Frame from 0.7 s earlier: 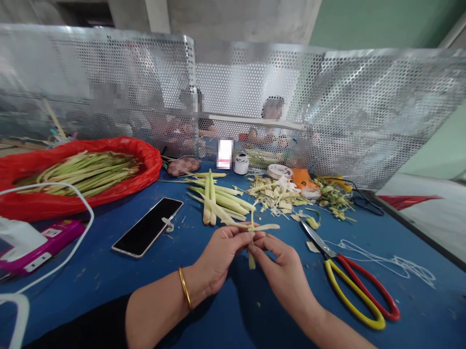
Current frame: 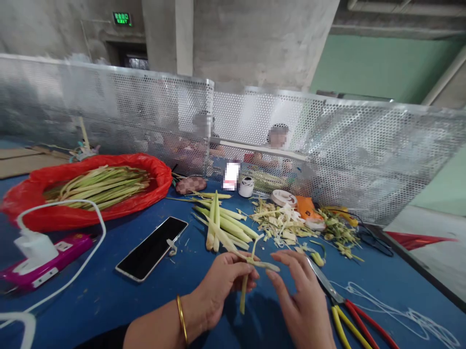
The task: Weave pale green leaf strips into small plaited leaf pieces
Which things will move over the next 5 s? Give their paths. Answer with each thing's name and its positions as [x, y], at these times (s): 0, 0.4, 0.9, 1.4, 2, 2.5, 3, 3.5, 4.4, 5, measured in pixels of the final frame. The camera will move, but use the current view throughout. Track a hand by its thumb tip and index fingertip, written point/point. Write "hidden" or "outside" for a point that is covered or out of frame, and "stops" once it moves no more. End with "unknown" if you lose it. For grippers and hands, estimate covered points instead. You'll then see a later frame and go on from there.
pale green plaited leaf strip piece: [250, 262] [255, 269] [255, 268] [255, 272] [255, 273] [259, 274] [262, 286] [265, 293] [260, 267] [258, 269]
left hand: [257, 269]/[260, 263] [263, 273]/[257, 274] [261, 260]/[258, 272] [261, 275]/[260, 272] [254, 274]/[258, 268] [264, 267]/[260, 275] [271, 287]/[264, 293] [270, 299]/[265, 321] [268, 268]/[270, 271] [266, 269]/[266, 266]
right hand: [272, 271]/[270, 265] [265, 280]/[262, 292] [267, 277]/[268, 294] [265, 278]/[263, 294] [267, 280]/[266, 295] [265, 271]/[262, 283] [268, 268]/[271, 284] [262, 278]/[263, 290] [252, 285]/[247, 296] [252, 284]/[256, 311]

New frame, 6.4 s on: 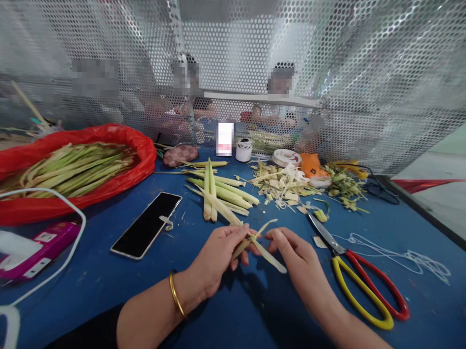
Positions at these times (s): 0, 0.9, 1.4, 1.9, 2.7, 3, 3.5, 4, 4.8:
pale green plaited leaf strip piece: [253, 239] [252, 240] [256, 244] [250, 233] [253, 241] [259, 248] [260, 259] [260, 251] [253, 241]
left hand: [254, 225]/[261, 239] [254, 231]/[261, 237] [260, 243]/[263, 244] [244, 223]/[255, 228] [258, 240]/[257, 235] [264, 249]/[263, 243] [268, 256]/[265, 265] [264, 244]/[263, 256] [242, 216]/[262, 236]
right hand: [269, 234]/[267, 252] [260, 244]/[261, 258] [271, 243]/[265, 254] [262, 245]/[259, 242] [270, 241]/[269, 233] [269, 229]/[267, 231] [268, 238]/[267, 230] [274, 234]/[270, 233] [267, 234]/[266, 243]

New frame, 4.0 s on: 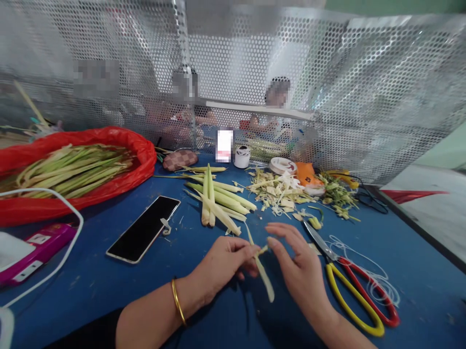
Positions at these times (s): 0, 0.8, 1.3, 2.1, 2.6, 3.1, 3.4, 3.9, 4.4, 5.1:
pale green plaited leaf strip piece: [257, 256] [251, 246] [253, 251] [252, 250] [250, 245] [252, 246] [255, 249] [252, 247] [250, 247] [257, 249]
left hand: [261, 249]/[261, 261] [241, 221]/[260, 241] [262, 247]/[262, 249] [260, 253]/[263, 261] [261, 243]/[263, 246] [261, 249]/[264, 247] [259, 250]/[262, 245] [257, 246]/[257, 242] [255, 247]/[254, 246] [264, 258]/[265, 253]
right hand: [271, 239]/[267, 238] [265, 239]/[263, 248] [266, 240]/[263, 245] [263, 259]/[257, 266] [260, 258]/[246, 259] [252, 266]/[242, 269] [262, 249]/[264, 261] [260, 246]/[262, 255] [262, 255]/[246, 257] [260, 244]/[268, 259]

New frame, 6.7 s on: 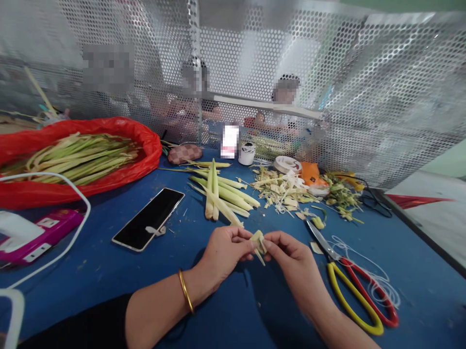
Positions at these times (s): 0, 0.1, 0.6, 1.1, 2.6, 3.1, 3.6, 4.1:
pale green plaited leaf strip piece: [258, 242] [258, 243] [258, 244] [259, 245] [265, 270] [264, 255] [258, 244] [256, 236]
left hand: [262, 243]/[257, 241] [261, 243]/[257, 242] [262, 242]/[258, 242] [261, 244]/[260, 244] [275, 280]/[265, 289] [272, 259]/[266, 268] [267, 242]/[263, 251] [266, 234]/[263, 246]
right hand: [263, 240]/[261, 246] [262, 240]/[261, 246] [261, 242]/[262, 250] [261, 241]/[264, 245] [262, 243]/[261, 253] [269, 230]/[266, 238] [269, 233]/[268, 243] [245, 252]/[240, 262]

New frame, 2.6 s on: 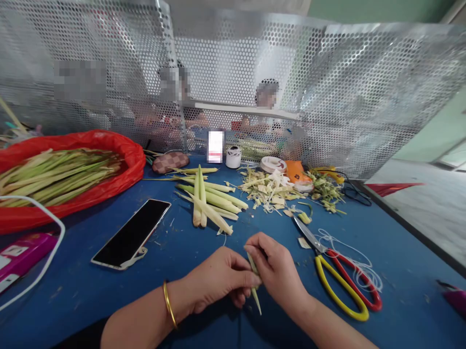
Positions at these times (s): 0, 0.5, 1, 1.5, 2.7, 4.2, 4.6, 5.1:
pale green plaited leaf strip piece: [253, 273] [251, 258] [246, 248] [242, 240] [238, 245] [250, 251] [251, 258] [248, 265]
left hand: [263, 282]/[254, 292] [259, 261]/[254, 272] [253, 245]/[251, 254] [250, 237]/[249, 249] [249, 240]/[246, 235] [254, 243]/[254, 260] [257, 259]/[259, 267] [261, 267]/[254, 279]
right hand: [249, 246]/[249, 256] [254, 233]/[254, 240] [254, 235]/[255, 245] [231, 257]/[229, 268] [232, 269]/[234, 288] [253, 237]/[258, 254] [257, 238]/[265, 257] [249, 247]/[247, 246]

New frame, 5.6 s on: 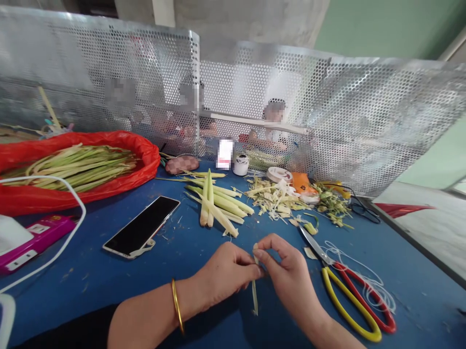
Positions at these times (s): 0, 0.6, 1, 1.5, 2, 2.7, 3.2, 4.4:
pale green plaited leaf strip piece: [256, 269] [255, 250] [255, 259] [244, 226] [252, 239] [250, 238] [251, 243] [253, 247]
left hand: [263, 269]/[248, 286] [260, 242]/[260, 259] [265, 256]/[265, 269] [252, 227]/[255, 221] [259, 240]/[262, 231] [256, 239]/[257, 238] [254, 243]/[255, 236] [256, 242]/[258, 242]
right hand: [258, 247]/[258, 257] [270, 229]/[271, 223] [260, 238]/[267, 257] [267, 236]/[265, 247] [249, 252]/[246, 265] [246, 256]/[246, 275] [253, 243]/[247, 251] [262, 245]/[254, 252]

